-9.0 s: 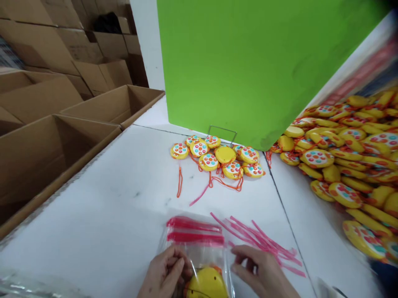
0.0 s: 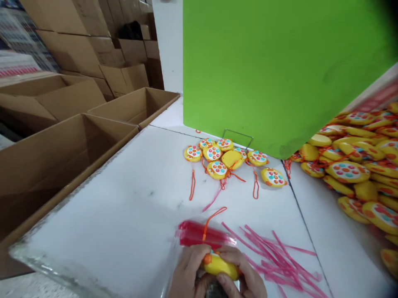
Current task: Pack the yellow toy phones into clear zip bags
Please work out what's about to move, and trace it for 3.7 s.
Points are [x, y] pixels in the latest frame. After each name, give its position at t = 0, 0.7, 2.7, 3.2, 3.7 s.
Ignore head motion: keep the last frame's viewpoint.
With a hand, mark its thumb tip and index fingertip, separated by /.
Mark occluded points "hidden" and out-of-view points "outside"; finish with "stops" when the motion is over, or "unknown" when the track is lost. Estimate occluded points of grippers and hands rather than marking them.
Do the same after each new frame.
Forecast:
yellow toy phone: [221, 266] [231, 246] [227, 263] stops
left hand: [206, 273]/[212, 252] [207, 271]/[210, 270] [221, 269]/[227, 248] [221, 269]/[223, 248] [222, 268]/[221, 246]

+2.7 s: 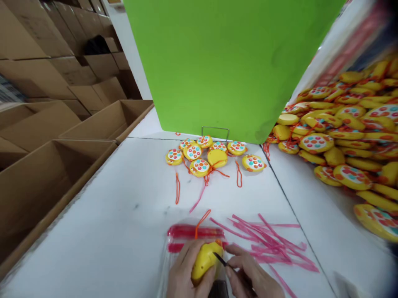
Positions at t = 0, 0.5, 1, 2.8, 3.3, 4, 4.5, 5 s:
yellow toy phone: [206, 260] [206, 261] [206, 260] [207, 264] [206, 263] [207, 262] [207, 271] [201, 254]
thin black-tipped hand tool: hidden [220, 261] hidden hidden hidden [205, 273] [288, 282] [376, 291]
left hand: [206, 267]/[209, 244] [207, 267]/[207, 245] [206, 266]/[205, 244] [207, 271]/[206, 248] [206, 272]/[205, 246] [211, 266]/[214, 253] [209, 265]/[207, 247] [195, 236]/[205, 234]

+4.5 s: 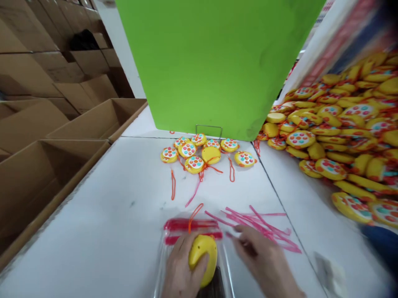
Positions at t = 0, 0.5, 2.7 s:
yellow toy phone: [203, 258] [198, 242] [198, 276]
clear zip bag: [202, 272] [202, 272] [197, 262]
thin black-tipped hand tool: [274, 258] [346, 261] hidden
left hand: [205, 253]/[203, 237] [192, 226]/[201, 225] [181, 244]/[182, 256]
right hand: [241, 238]/[239, 236] [257, 245]/[247, 235] [204, 255]/[210, 264]

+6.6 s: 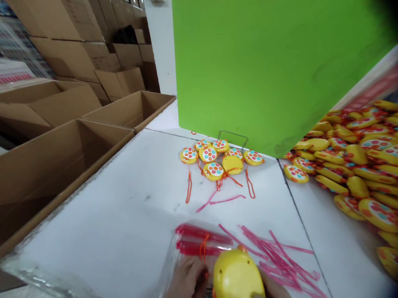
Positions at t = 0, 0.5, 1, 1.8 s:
clear zip bag: [202, 277] [196, 277] [209, 276] [215, 276]
left hand: [204, 277]/[209, 279] [185, 270]/[188, 253] [199, 256]/[201, 266] [196, 261]/[195, 273]

